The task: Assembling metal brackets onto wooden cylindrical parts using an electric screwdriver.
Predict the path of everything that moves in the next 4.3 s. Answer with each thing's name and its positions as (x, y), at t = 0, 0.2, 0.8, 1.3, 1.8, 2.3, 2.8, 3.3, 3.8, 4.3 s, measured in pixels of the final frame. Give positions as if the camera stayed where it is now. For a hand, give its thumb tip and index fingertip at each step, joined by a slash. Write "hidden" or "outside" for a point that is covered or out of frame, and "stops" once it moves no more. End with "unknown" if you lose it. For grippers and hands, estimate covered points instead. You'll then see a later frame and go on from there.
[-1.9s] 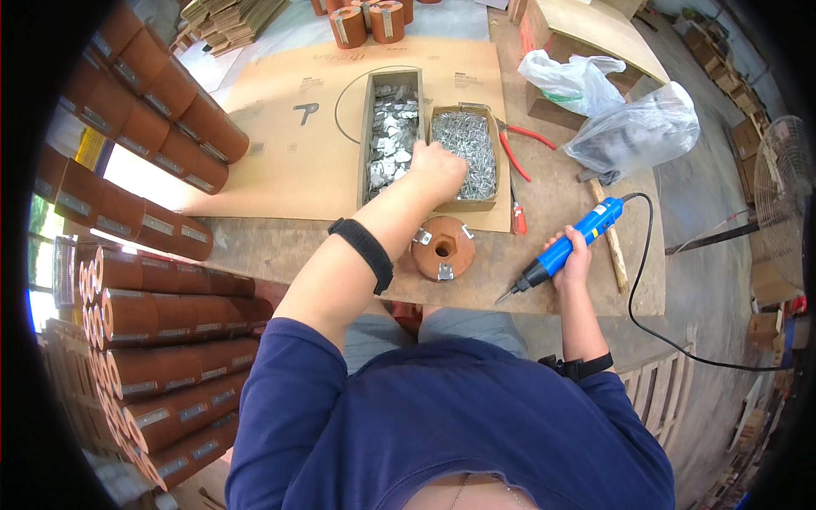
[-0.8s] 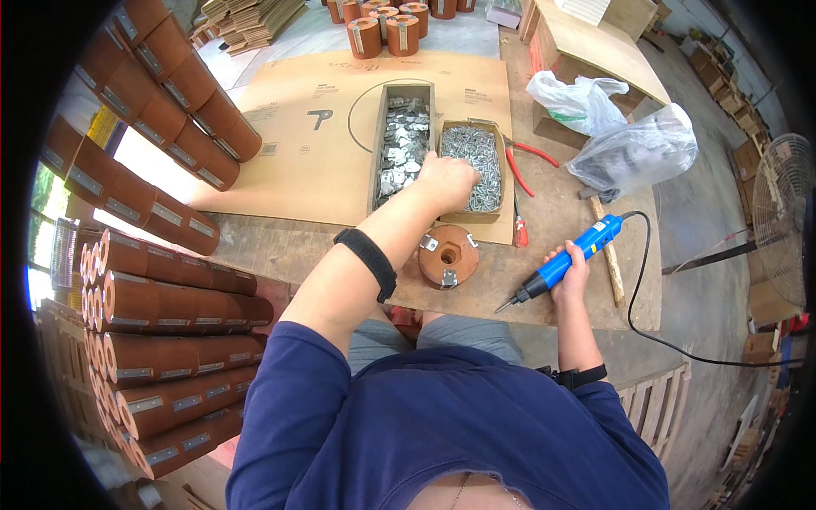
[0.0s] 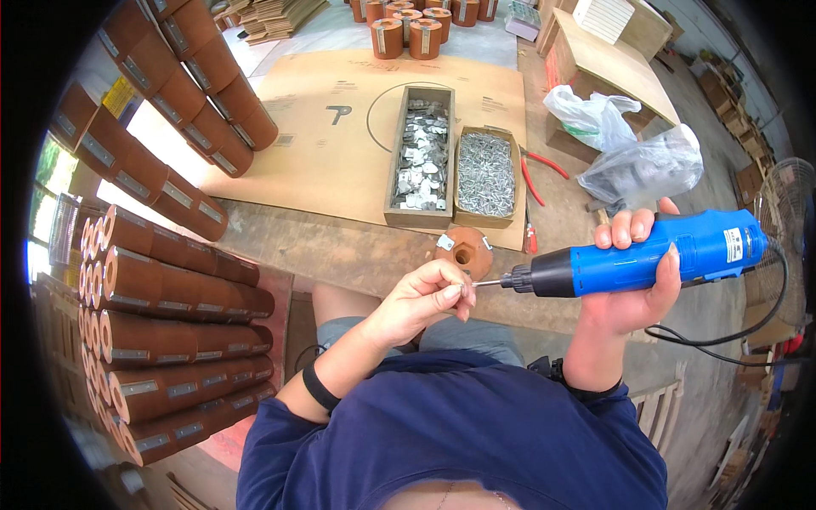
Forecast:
blue electric screwdriver: (637, 259) (636, 261) (639, 265) (643, 261) (633, 250) (595, 221) (583, 209) (572, 194) (567, 186) (560, 186)
left hand: (454, 288)/(459, 294) (451, 289)/(455, 295) (453, 287)/(459, 293) (462, 299)/(472, 307) (460, 276)/(470, 265) (447, 287)/(472, 265) (464, 294)/(472, 255) (468, 290)/(468, 256) (468, 291)/(467, 266) (468, 291)/(465, 265)
right hand: (675, 258)/(669, 194) (668, 266)/(670, 192) (671, 272)/(672, 191) (667, 283)/(663, 172) (579, 262)/(617, 171) (500, 239)/(552, 168) (489, 235)/(532, 172) (493, 219)/(524, 171) (491, 212)/(522, 166) (483, 218)/(513, 168)

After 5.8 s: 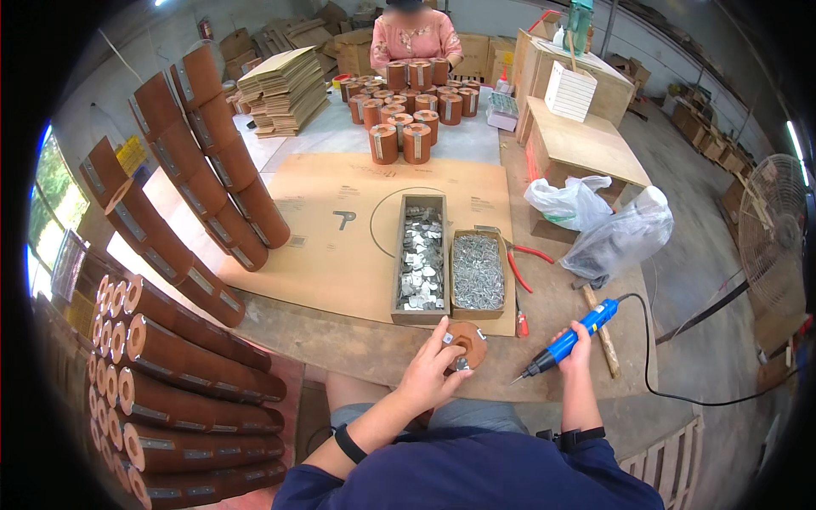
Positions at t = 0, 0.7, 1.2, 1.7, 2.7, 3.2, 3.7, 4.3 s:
left hand: (471, 374)/(462, 348) (467, 368)/(444, 328) stops

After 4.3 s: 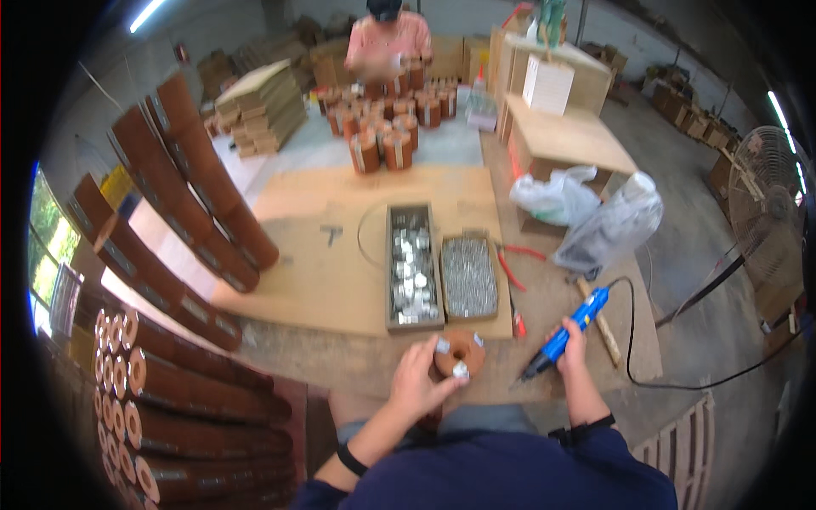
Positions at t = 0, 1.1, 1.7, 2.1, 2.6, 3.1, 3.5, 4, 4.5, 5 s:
small metal bracket plate: hidden hidden hidden hidden hidden hidden (403, 282) (405, 280) (400, 287) (419, 314)
left hand: (463, 381)/(436, 338) (464, 381)/(441, 342) (434, 385)/(442, 359) (467, 385)/(454, 366) (460, 370)/(454, 344) (406, 299)/(405, 293) (406, 279)/(403, 277) (407, 280)/(404, 274) (413, 288)/(411, 284) (460, 370)/(460, 365)

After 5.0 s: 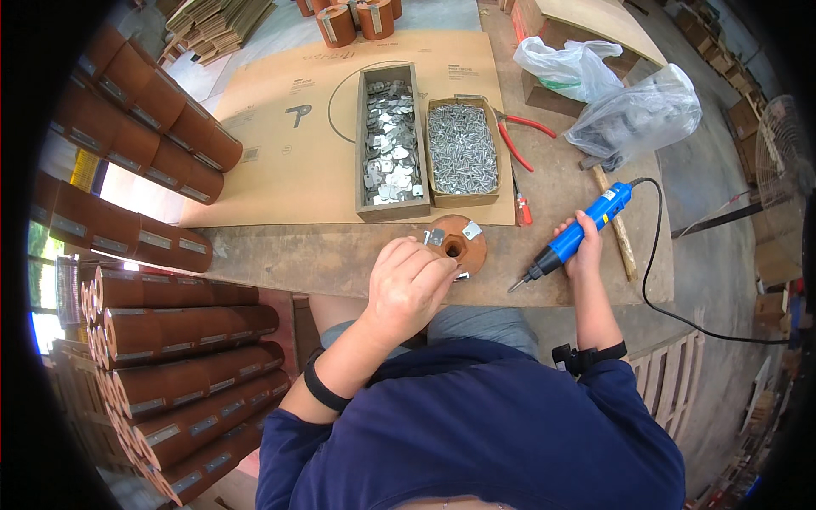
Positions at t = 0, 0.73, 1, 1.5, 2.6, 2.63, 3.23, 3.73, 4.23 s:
small metal bracket plate: (405, 195) (444, 251) (460, 274) stops
left hand: (451, 270)/(451, 265) (451, 283)/(459, 275) (450, 286)/(455, 280) (455, 284)/(452, 263) (457, 288)/(458, 262) (457, 288)/(458, 261) (461, 175)/(468, 164) (463, 171)/(462, 157) (453, 193)/(453, 176)

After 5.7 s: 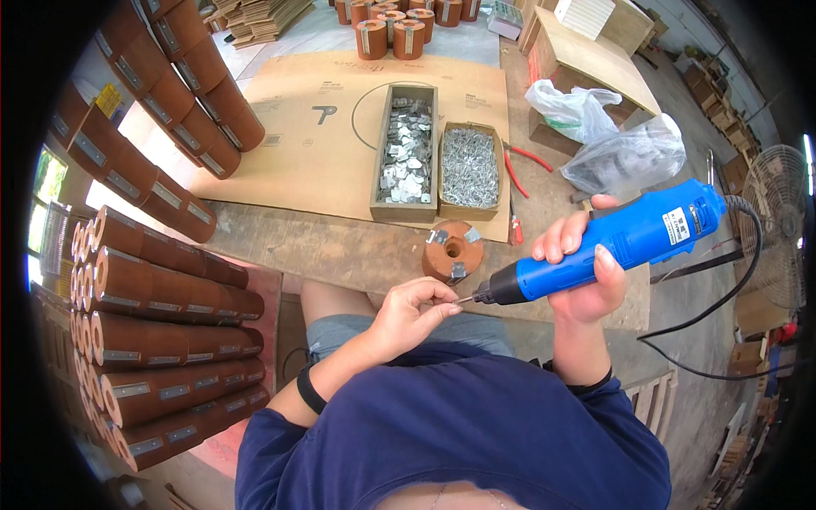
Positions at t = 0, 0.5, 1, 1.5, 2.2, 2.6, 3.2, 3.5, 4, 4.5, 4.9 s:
blue electric screwdriver: (602, 247) (608, 228) (570, 202) (541, 189) (516, 180) (513, 175) (518, 174) (563, 180) (597, 213) (563, 238) (560, 226)
small silver screw: (458, 301) (462, 273) hidden hidden hidden hidden hidden hidden hidden hidden hidden
left hand: (456, 308)/(451, 301) (459, 282)/(462, 271) (445, 276)/(461, 258) (456, 282)/(463, 255) (465, 278)/(456, 254) (468, 284)/(456, 260) (464, 282)/(456, 259) (462, 284)/(454, 260) (462, 283)/(453, 257) stops
right hand: (607, 256)/(597, 188) (579, 235)/(594, 165) (510, 217)/(542, 157) (489, 216)/(519, 157) (482, 205)/(509, 156) (482, 200)/(504, 152) (475, 205)/(498, 155) (499, 214)/(522, 158) (580, 201)/(582, 196) (546, 230)/(568, 221) (544, 240)/(565, 220)

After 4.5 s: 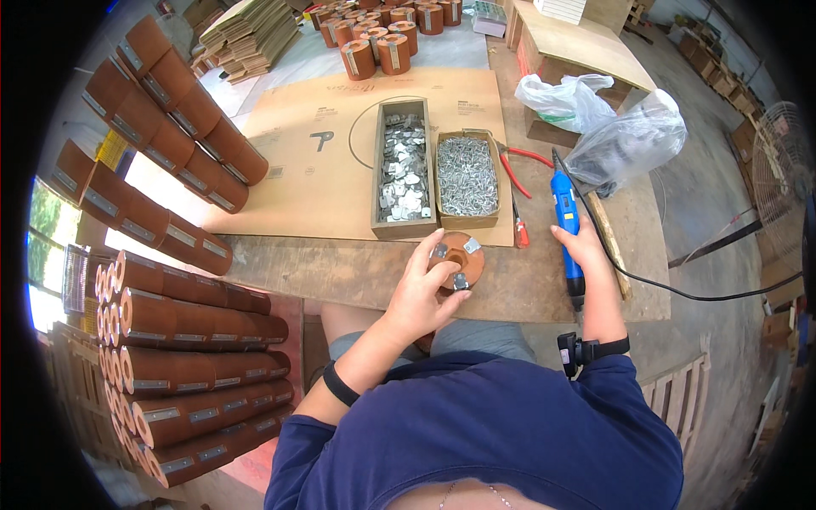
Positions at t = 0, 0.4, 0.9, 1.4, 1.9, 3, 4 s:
red-handled manual screwdriver: (520, 228) (520, 228) (520, 228) (520, 228) (520, 228) (554, 210) (492, 253)
left hand: (462, 292)/(458, 268) (463, 293)/(456, 263) (437, 295)/(431, 232) (440, 294)/(445, 242) (452, 297)/(437, 243) (447, 266)/(438, 239) (469, 296)/(462, 271)
right hand: (553, 229)/(576, 216) (553, 238)/(573, 215) (512, 256)/(517, 229) (479, 242)/(480, 242) (481, 244)/(482, 241) (544, 224)/(563, 197) (510, 224)/(505, 232)

